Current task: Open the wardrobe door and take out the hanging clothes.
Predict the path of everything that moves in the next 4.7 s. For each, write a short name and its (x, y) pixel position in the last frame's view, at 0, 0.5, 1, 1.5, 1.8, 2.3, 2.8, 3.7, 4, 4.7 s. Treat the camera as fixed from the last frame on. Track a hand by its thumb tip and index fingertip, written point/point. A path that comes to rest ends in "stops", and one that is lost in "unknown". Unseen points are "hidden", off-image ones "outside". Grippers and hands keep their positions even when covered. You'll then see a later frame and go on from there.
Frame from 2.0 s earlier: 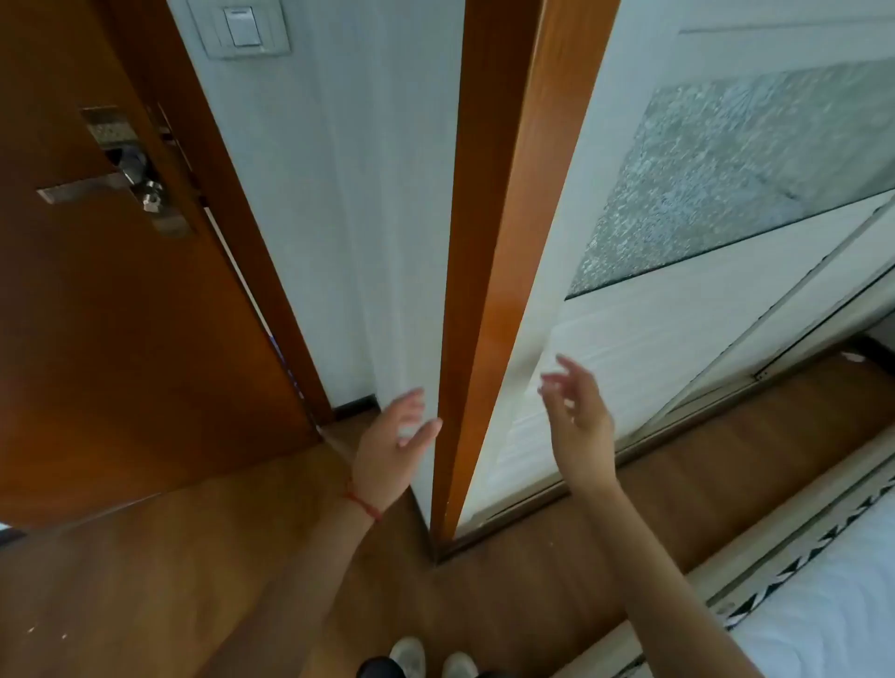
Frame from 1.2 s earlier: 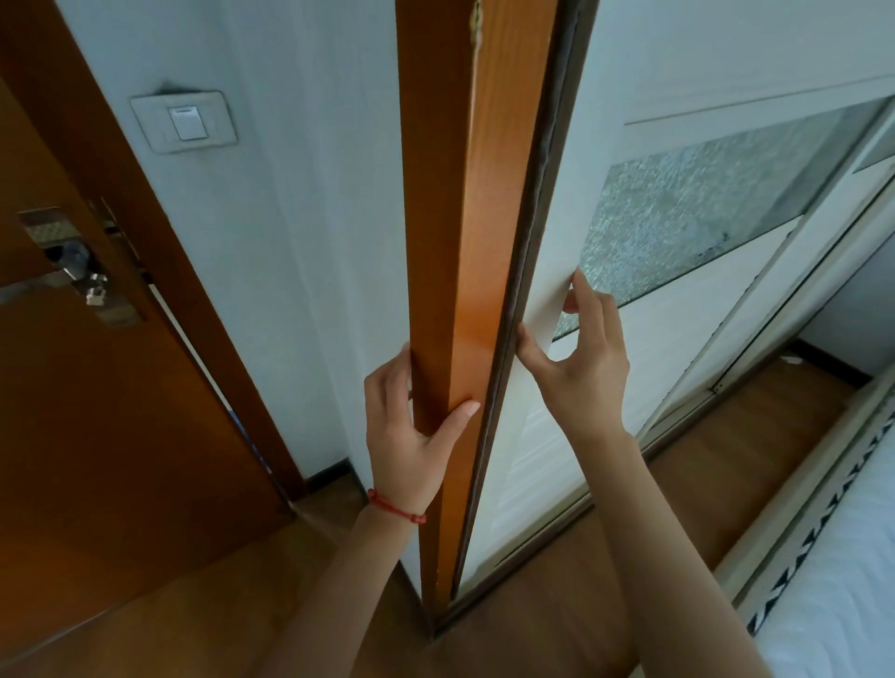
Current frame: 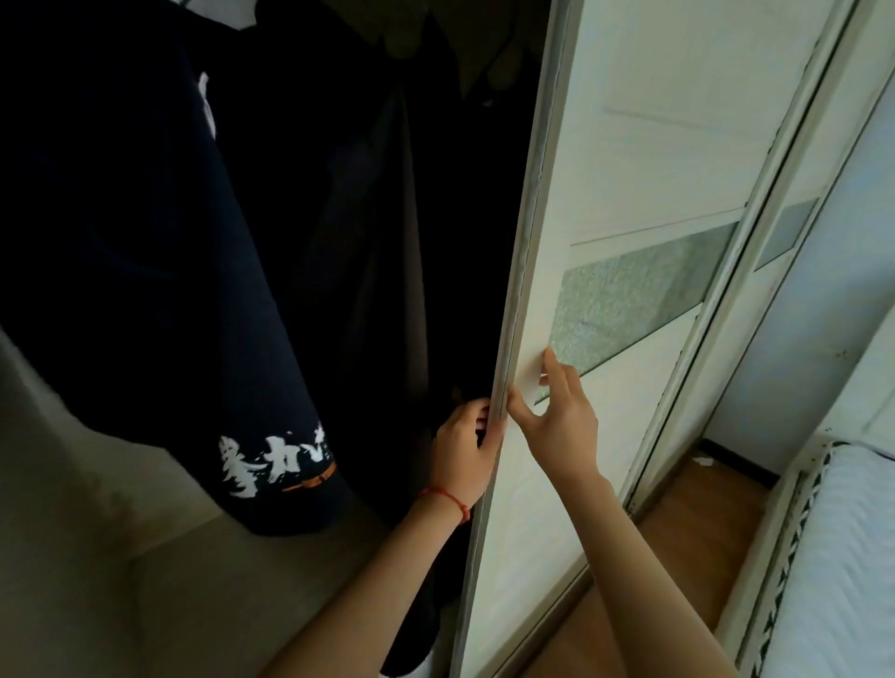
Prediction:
white sliding wardrobe door: (629, 322) (677, 287) (720, 180) stops
black garment on blue hanger: (445, 294) (445, 294) (445, 294) (426, 262) (446, 240) (450, 222) (463, 234) (484, 485) (516, 633) outside
brown long-sleeve shirt on blue hanger: hidden (532, 224) (532, 224) (532, 224) (523, 207) (511, 195) (526, 197) (636, 450) outside hidden
left hand: (507, 416)/(498, 401) (516, 270)/(509, 250) (484, 116)/(471, 80) (455, 42)/(438, 45) (446, 33)/(436, 34) outside (481, 7)/(483, 29) (563, 259)/(563, 286) (687, 420)/(671, 444) unknown
right hand: (504, 388)/(541, 352) (585, 345)/(609, 315) (611, 329)/(629, 307) (578, 154)/(589, 125) (548, 87)/(554, 85) (534, 67)/(533, 81) (560, 71)/(550, 90) (754, 329)/(743, 372) outside unknown

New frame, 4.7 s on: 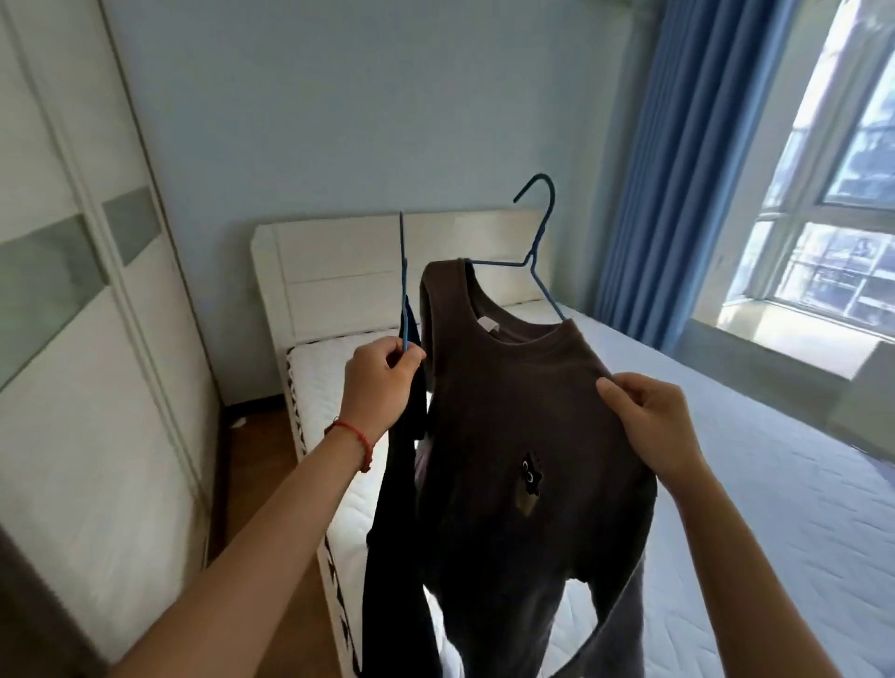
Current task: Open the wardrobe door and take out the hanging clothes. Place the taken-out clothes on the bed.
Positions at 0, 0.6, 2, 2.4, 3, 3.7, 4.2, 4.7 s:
black garment on blue hanger: (396, 559) (477, 592) hidden hidden hidden hidden hidden hidden
brown long-sleeve shirt on blue hanger: (529, 482) outside hidden hidden hidden hidden hidden hidden
left hand: (418, 344)/(422, 359) (612, 541)/(609, 556) outside outside outside unknown
right hand: (595, 376)/(585, 385) (720, 658)/outside outside outside outside unknown

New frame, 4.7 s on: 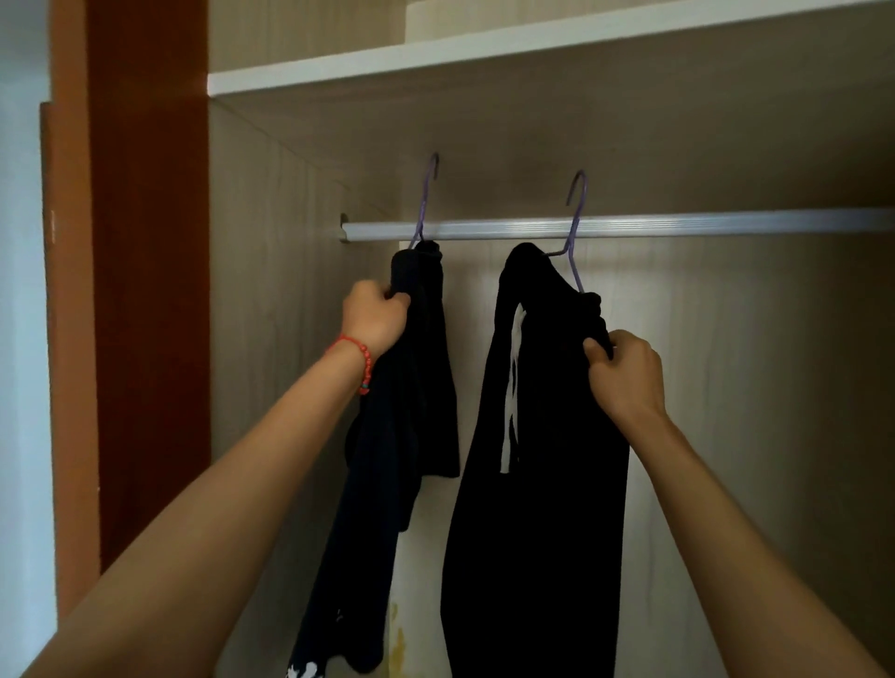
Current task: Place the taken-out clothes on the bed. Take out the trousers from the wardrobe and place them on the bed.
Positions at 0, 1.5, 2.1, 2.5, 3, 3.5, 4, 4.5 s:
black drawstring trousers on purple hanger: (545, 482) outside hidden hidden hidden hidden hidden hidden
right hand: (592, 338)/(597, 364) outside unknown

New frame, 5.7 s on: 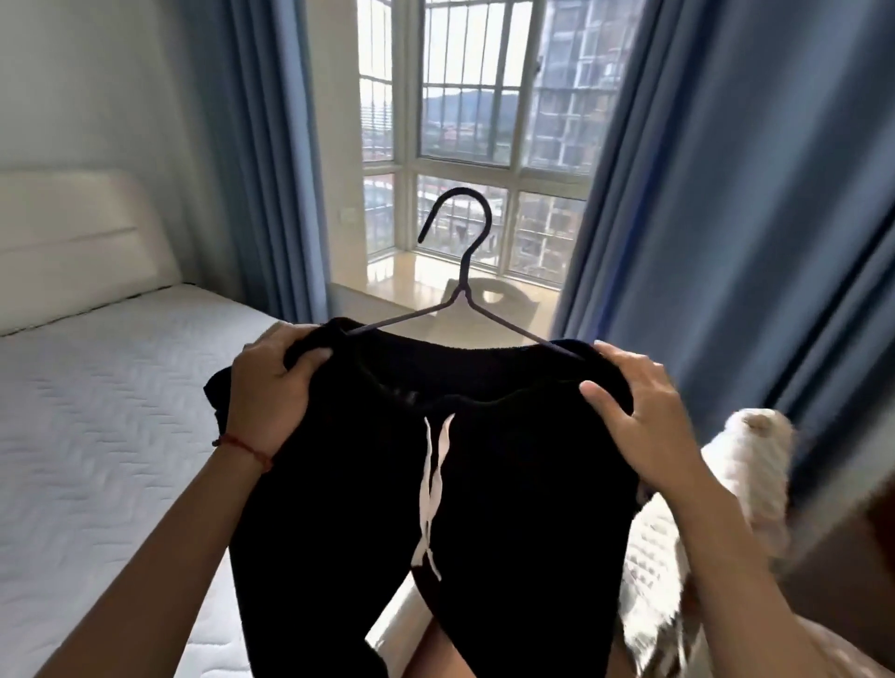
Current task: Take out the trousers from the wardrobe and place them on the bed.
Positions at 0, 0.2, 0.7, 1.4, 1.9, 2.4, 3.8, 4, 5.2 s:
black drawstring trousers on purple hanger: (434, 524) (425, 463) (422, 358) (417, 316) (381, 377) (376, 405) (382, 404) (384, 403) (401, 374)
left hand: (327, 342)/(327, 327) (329, 316)/(325, 306) (347, 272)/(342, 268) (350, 270)/(343, 268) (309, 348)/(302, 349) (353, 459)/(337, 465) (397, 440)/(394, 440) (383, 453)/(386, 446) (413, 421)/(412, 446)
right hand: (581, 381)/(588, 344) (530, 325)/(539, 302) (479, 248)/(483, 243) (424, 252)/(422, 247) (373, 318)/(372, 315) (401, 414)/(398, 414) (403, 443)/(404, 452) (411, 426)/(408, 427) (436, 397)/(427, 420)

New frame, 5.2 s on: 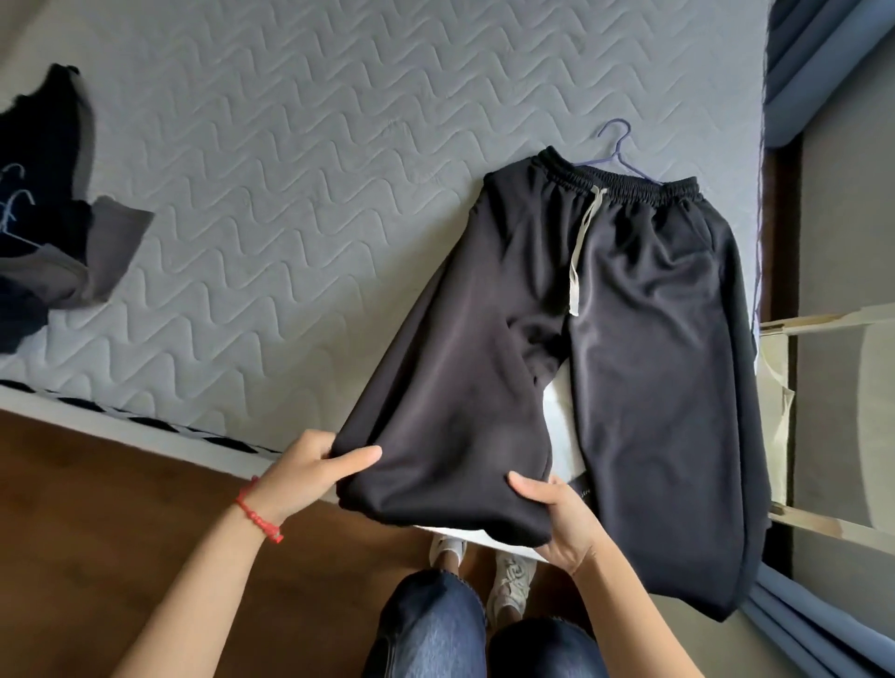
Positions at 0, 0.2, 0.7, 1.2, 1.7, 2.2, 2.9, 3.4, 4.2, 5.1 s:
black drawstring trousers on purple hanger: (573, 343) (572, 344) (570, 348) (577, 345) (566, 347) (567, 367) (566, 361) (566, 362) (570, 328) (570, 328)
left hand: (388, 453)/(382, 458) (384, 510)/(405, 467) (329, 548)/(340, 528) (501, 446)/(499, 437) (518, 423)/(498, 408) (578, 403)/(560, 410) (428, 427)/(423, 425) (377, 454)/(366, 458) (337, 577)/(339, 573) outside
right hand: (501, 484)/(480, 460) (527, 452)/(476, 448) (504, 556)/(497, 560) (647, 464)/(637, 454) (633, 463)/(638, 472) (602, 466)/(608, 473) (512, 473)/(510, 483) (508, 495)/(505, 514) (529, 522)/(519, 528) (149, 495)/(129, 511)

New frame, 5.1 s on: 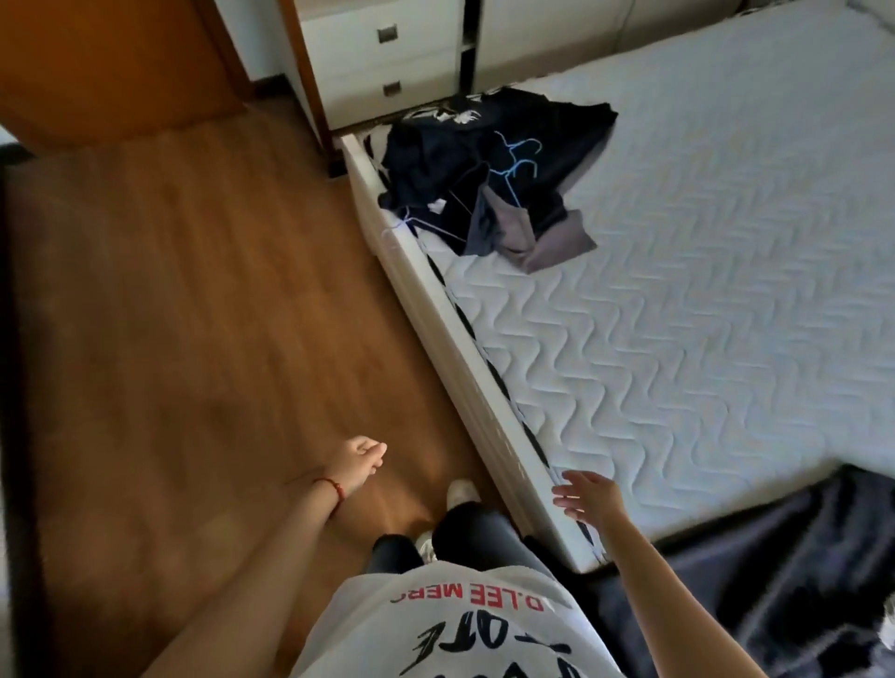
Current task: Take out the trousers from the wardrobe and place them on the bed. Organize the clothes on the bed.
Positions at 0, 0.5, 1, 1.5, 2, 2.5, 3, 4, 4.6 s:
navy printed trousers on purple hanger: (434, 168) (434, 168) (434, 168) (439, 183) (438, 188) (444, 164) (450, 103) (489, 76) (437, 230)
left hand: (382, 444)/(386, 455) (329, 315)/(331, 329) (341, 190)/(343, 200) (380, 204)/(399, 195) (393, 196)/(398, 203) (418, 129)/(415, 129) outside outside outside
right hand: (571, 480)/(564, 482) (521, 302)/(512, 300) (488, 236)/(485, 237) (465, 263)/(483, 248) (476, 260)/(480, 248) (490, 194)/(495, 190) (524, 8)/(536, 23) outside (626, 215)/(692, 362)

